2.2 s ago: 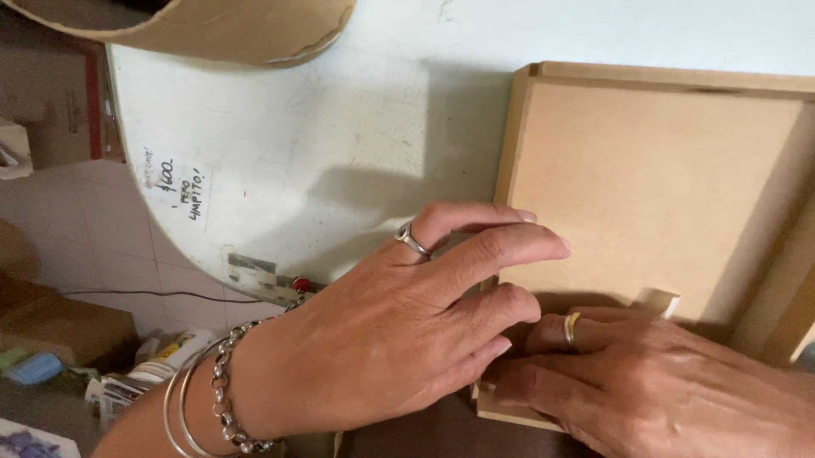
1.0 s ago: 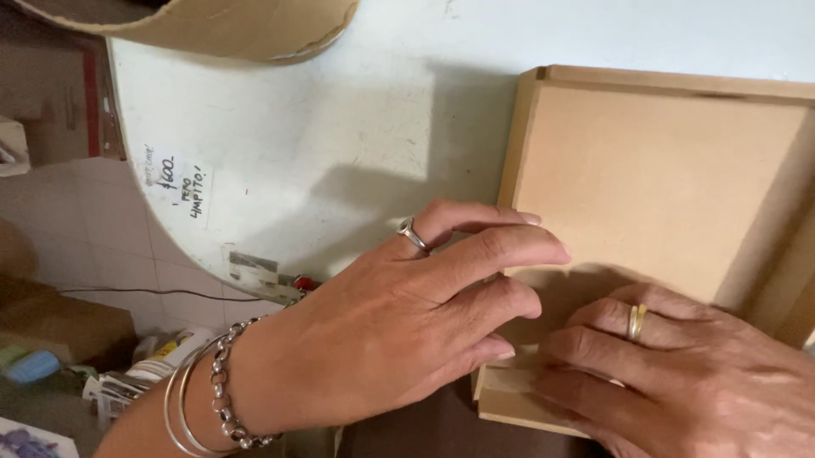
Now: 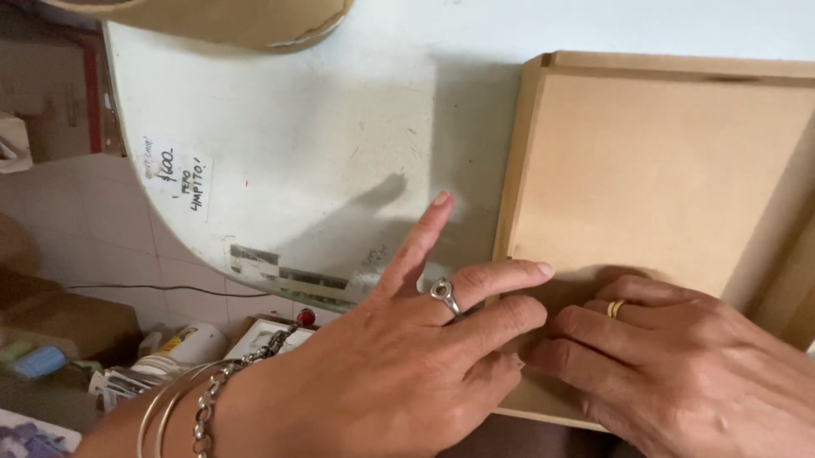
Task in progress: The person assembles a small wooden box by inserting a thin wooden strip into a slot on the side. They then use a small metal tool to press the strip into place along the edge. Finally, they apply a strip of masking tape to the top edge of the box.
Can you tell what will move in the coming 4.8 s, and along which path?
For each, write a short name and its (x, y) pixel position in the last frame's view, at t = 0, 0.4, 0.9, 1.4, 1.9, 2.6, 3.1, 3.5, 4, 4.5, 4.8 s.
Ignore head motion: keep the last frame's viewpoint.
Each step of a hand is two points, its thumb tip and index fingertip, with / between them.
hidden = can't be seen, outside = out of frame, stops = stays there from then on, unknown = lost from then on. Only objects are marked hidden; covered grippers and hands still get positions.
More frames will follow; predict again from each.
wooden tray box: (662, 239) (666, 245) (696, 277) hidden outside outside outside outside outside hidden hidden
strip of masking tape: (544, 367) (585, 368) (648, 369) outside outside hidden outside outside hidden outside hidden
left hand: (519, 377)/(484, 378) (532, 380)/(495, 381) (531, 296)/(468, 288) unknown
right hand: (559, 380)/(520, 348) (558, 399)/(525, 362) (711, 387)/(701, 362) outside outside unknown

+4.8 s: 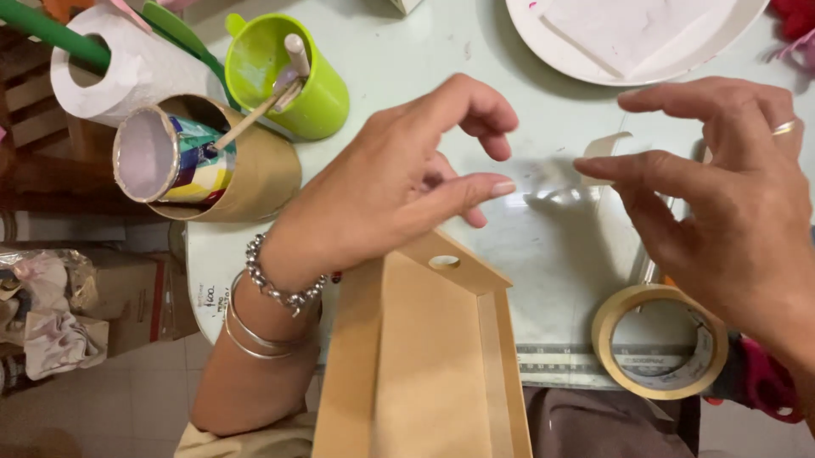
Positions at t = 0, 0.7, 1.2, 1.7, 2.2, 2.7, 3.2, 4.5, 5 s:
wooden tray box: (427, 363) (394, 373) (389, 358) (425, 362) (468, 405) (456, 405) (478, 391) (479, 379) (478, 377)
strip of masking tape: (601, 159) (486, 249) (444, 252) (433, 234) (470, 301) (472, 341) (515, 315) (502, 352) (501, 351)
silver craft knife: (649, 265) (649, 265) (649, 265) (649, 265) (649, 265) (649, 265) (649, 265) (784, 217) (602, 293)
left hand: (507, 188)/(499, 138) (501, 273)/(465, 222) (382, 242)/(400, 235) (392, 246)/(389, 232) (410, 330)/(413, 287) (484, 380)/(461, 321) (490, 318)/(460, 332) (467, 328)/(480, 319) (466, 319)/(482, 315)
right hand: (608, 176)/(582, 154) (503, 243)/(485, 244) (500, 268)/(480, 238) (496, 254)/(482, 227) (545, 308)/(519, 293) (528, 323)/(496, 284) (575, 276)/(553, 227) outside/(775, 217) (589, 300)/(581, 282)

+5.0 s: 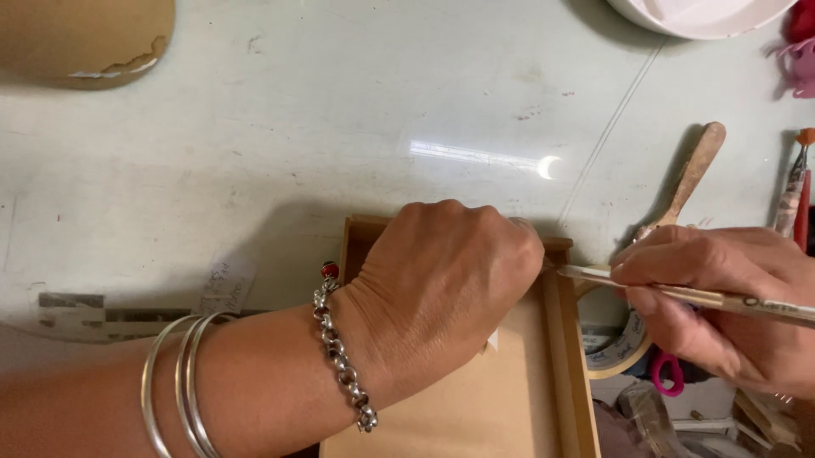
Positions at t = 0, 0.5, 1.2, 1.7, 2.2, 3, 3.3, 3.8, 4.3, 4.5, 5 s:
silver craft knife: (694, 295) (678, 268) (677, 264) (674, 262) (666, 260) (671, 257) (670, 256) (692, 256) (680, 266) (671, 259) (675, 257)
left hand: (442, 289)/(478, 291) (449, 299)/(480, 289) (442, 301)/(478, 287) (440, 302)/(480, 286) (445, 297)/(481, 286) (443, 283)/(478, 285) (445, 287)/(480, 284) (443, 304)/(481, 279) (445, 292)/(484, 278) (447, 294)/(487, 277) (450, 272)/(488, 277)
right hand: (642, 294)/(624, 267) (618, 274)/(607, 252) (616, 266)/(607, 252) (616, 261)/(607, 251) (609, 258)/(604, 251) (615, 255)/(607, 248) (613, 254)/(609, 247) (627, 259)/(619, 242) (616, 252)/(616, 249) (611, 250)/(608, 249) (611, 251)/(607, 250)

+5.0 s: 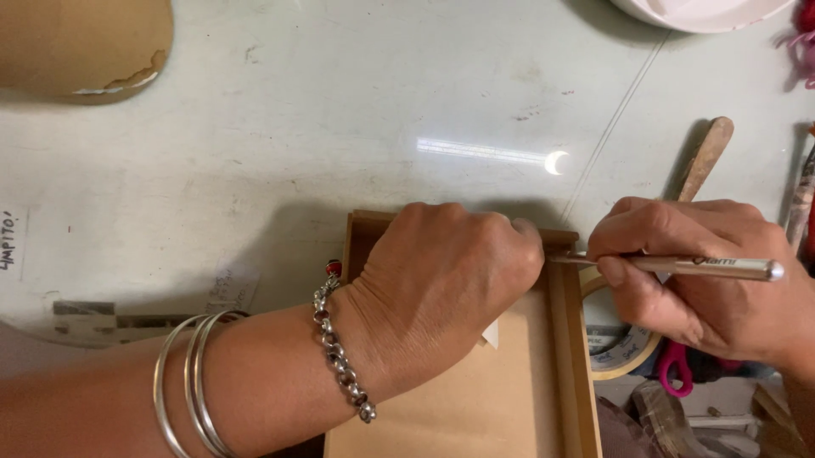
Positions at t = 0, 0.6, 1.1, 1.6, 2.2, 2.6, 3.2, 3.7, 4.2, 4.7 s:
strip of masking tape: (492, 333) (526, 246) (512, 242) (494, 237) (483, 237) (481, 237) (482, 235) (486, 235) (486, 235) hidden
silver craft knife: (669, 263) (656, 269) (667, 260) (671, 257) (650, 251) (649, 251) (652, 251) (668, 264) (671, 281) (627, 266)
left hand: (446, 277)/(483, 283) (427, 264)/(460, 288) (400, 263)/(445, 257) (376, 223)/(422, 235) (365, 208)/(451, 158) (370, 210)/(442, 169) (368, 209)/(441, 173) (345, 238)/(413, 226) (336, 244)/(410, 232) (351, 228)/(417, 216)
right hand: (606, 256)/(602, 255) (604, 260)/(597, 256) (615, 250)/(607, 252) (611, 245)/(606, 245) (610, 250)/(602, 239) (612, 249)/(603, 236) (613, 250)/(604, 237) (607, 246)/(604, 241) (614, 241)/(608, 261) (591, 266)/(575, 247)

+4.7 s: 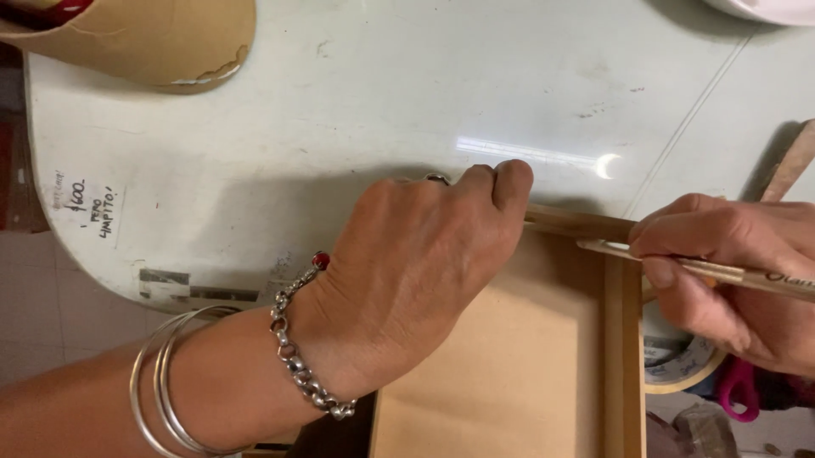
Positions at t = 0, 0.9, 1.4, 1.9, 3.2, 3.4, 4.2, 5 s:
silver craft knife: (700, 266) (637, 267) (614, 261) (608, 244) (589, 229) (583, 223) (553, 217) (525, 213)
left hand: (407, 213)/(475, 205) (452, 203)/(506, 180) (464, 197)/(496, 190) (450, 230)/(488, 209) (396, 201)/(427, 203) (388, 198)/(412, 222) (376, 199)/(400, 225) (374, 196)/(402, 218)
right hand: (658, 264)/(641, 244) (577, 267)/(566, 244) (551, 261)/(540, 235) (548, 254)/(537, 225) (546, 243)/(537, 218) (545, 239)/(530, 215) (521, 236)/(508, 210) (489, 229)/(469, 202)

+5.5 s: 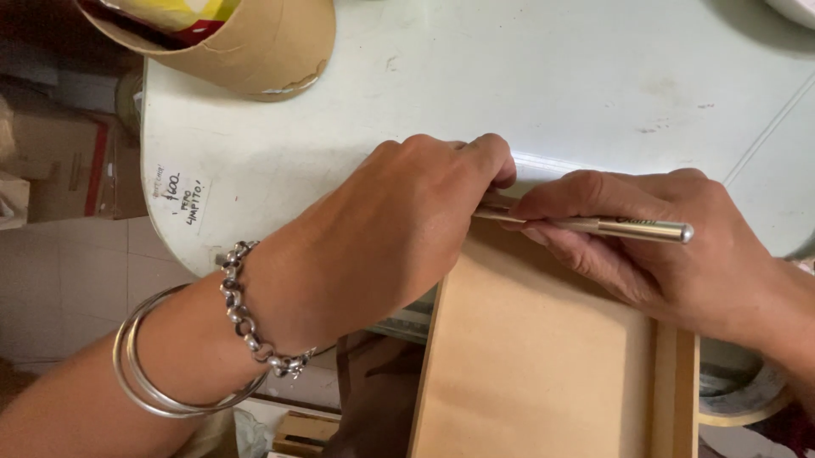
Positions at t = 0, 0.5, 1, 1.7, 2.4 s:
silver craft knife: (579, 224) (587, 229) (592, 235) (584, 252) (578, 243)
right hand: (551, 240)/(530, 207) (557, 242)/(537, 214) (560, 249)/(533, 221) (555, 258)/(533, 237) (547, 254)/(524, 228)

